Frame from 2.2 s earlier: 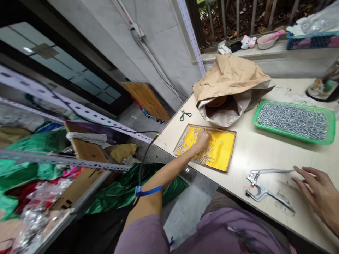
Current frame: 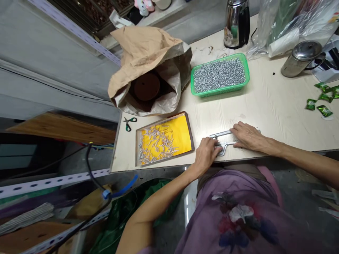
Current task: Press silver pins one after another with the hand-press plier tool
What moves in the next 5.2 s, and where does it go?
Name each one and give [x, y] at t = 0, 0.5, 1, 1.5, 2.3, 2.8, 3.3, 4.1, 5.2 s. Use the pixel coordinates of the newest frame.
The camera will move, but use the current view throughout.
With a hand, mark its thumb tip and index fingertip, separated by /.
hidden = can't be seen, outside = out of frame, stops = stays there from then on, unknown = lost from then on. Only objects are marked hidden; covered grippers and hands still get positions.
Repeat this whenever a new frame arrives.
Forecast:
silver hand-press plier tool: [225, 141] [236, 140] [235, 139] [220, 138] [217, 143] [219, 139] [222, 139] [222, 139] [234, 139]
left hand: [220, 146]/[219, 142] [234, 145]/[233, 134] [233, 142]/[233, 136] [233, 147]/[238, 141] [171, 135]/[173, 138] [204, 144]/[205, 146] [215, 145]/[212, 151] [215, 148]/[211, 153] [234, 141]/[232, 138]
right hand: [233, 143]/[232, 134] [238, 145]/[239, 136] [237, 141]/[237, 135] [230, 123]/[230, 124] [207, 76]/[206, 78] [229, 141]/[226, 138] [237, 146]/[235, 149] [232, 145]/[229, 125] [235, 139]/[236, 139]

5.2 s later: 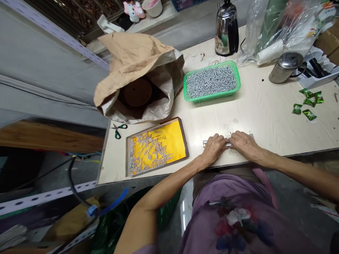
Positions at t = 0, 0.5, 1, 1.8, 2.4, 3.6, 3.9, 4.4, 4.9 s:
silver hand-press plier tool: [228, 144] [215, 141] [215, 146] [217, 144] [216, 143] [215, 145] [225, 144] [227, 145] [215, 148]
left hand: [228, 146]/[226, 142] [231, 151]/[233, 141] [228, 172]/[233, 164] [171, 152]/[174, 155] [208, 151]/[207, 155] [210, 154]/[207, 158] [224, 151]/[224, 140] [226, 148]/[226, 145] [232, 161]/[238, 151]
right hand: [229, 143]/[230, 143] [229, 131]/[227, 130] [208, 150]/[211, 152] [207, 80]/[203, 73] [229, 151]/[225, 150] [226, 148]/[225, 134] [228, 148]/[227, 138] [230, 145]/[230, 147] [228, 130]/[228, 131]

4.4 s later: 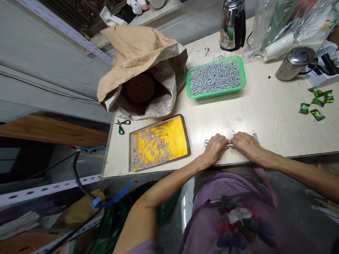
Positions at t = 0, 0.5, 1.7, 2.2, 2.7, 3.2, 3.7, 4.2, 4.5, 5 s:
silver hand-press plier tool: [229, 144] [217, 147] [212, 150] [216, 147] [217, 147] [217, 147] [226, 148] [231, 147] [223, 141] [217, 147]
left hand: [228, 147]/[228, 145] [234, 160]/[240, 151] [166, 143]/[169, 145] [204, 151]/[204, 153] [210, 156]/[209, 160] [211, 157]/[208, 162] [225, 154]/[226, 142] [230, 149]/[228, 148] [231, 153]/[234, 144] [234, 173]/[240, 165]
right hand: [232, 144]/[232, 146] [231, 129]/[231, 130] [207, 109]/[205, 105] [229, 150]/[227, 149] [230, 151]/[229, 153] [228, 153]/[222, 129] [229, 149]/[221, 136] [233, 146]/[234, 148] [234, 140]/[233, 135] [212, 150]/[211, 151]

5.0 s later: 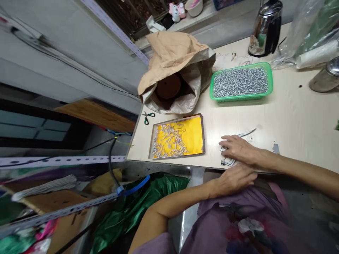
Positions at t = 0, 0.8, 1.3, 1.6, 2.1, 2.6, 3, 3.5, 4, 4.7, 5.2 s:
silver hand-press plier tool: [232, 151] [233, 151] [233, 150] [232, 150] [232, 149] [232, 149] [232, 150] [231, 149] [232, 150] [245, 148] [248, 152]
left hand: [248, 181]/[254, 174] [198, 144]/[199, 147] [223, 155]/[224, 156] [218, 154]/[219, 156] [215, 156]/[217, 154] [227, 156]/[221, 159] [227, 157]/[222, 161] [225, 158]/[222, 162] [223, 157]/[221, 160] [243, 159]/[249, 141] [248, 157]/[252, 149]
right hand: [227, 153]/[225, 154] [242, 94]/[238, 90] [245, 159]/[241, 157] [247, 157]/[243, 158] [247, 157]/[244, 159] [249, 158]/[244, 158] [251, 158]/[245, 159] [242, 159]/[242, 135] [245, 154]/[241, 139] [253, 157]/[250, 142] [254, 158]/[254, 150]

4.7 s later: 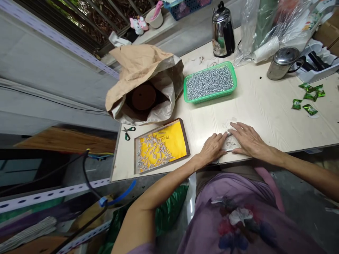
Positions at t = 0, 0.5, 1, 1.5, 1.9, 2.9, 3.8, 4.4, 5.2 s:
silver hand-press plier tool: [227, 142] [230, 144] [230, 148] [215, 147] [215, 145] [214, 152] [215, 149] [215, 150] [229, 145]
silver pin: hidden hidden hidden hidden hidden [173, 149] [209, 157] [208, 158] hidden
left hand: [226, 152]/[228, 134] [230, 149]/[232, 141] [231, 149]/[231, 148] [230, 158]/[238, 152] [192, 167]/[197, 161] [173, 148]/[174, 150] [211, 158]/[207, 162] [209, 159]/[207, 162] [229, 154]/[230, 143]
right hand: [234, 148]/[228, 135] [235, 148]/[233, 141] [234, 148]/[234, 147] [224, 130]/[224, 131] [206, 157]/[210, 159] [224, 152]/[220, 152] [229, 154]/[225, 157] [228, 155]/[222, 133] [232, 152]/[231, 144]

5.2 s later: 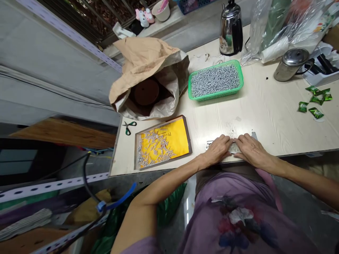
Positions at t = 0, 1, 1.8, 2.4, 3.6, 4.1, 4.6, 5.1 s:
silver hand-press plier tool: [231, 144] [217, 147] [214, 147] [217, 146] [219, 141] stops
silver pin: hidden hidden [210, 138] hidden [218, 144] [219, 145] stops
left hand: [232, 153]/[233, 142] [217, 173]/[219, 170] [167, 148]/[168, 151] [174, 146]/[176, 146] [216, 144]/[218, 144] [222, 145]/[221, 145] [223, 142]/[221, 146] [223, 141]/[221, 144]
right hand: [234, 152]/[233, 144] [219, 148]/[215, 149] [210, 138]/[210, 139] [225, 131]/[224, 132] [219, 144]/[217, 141] [221, 145]/[216, 142] [222, 148]/[216, 143] [224, 148]/[216, 141]

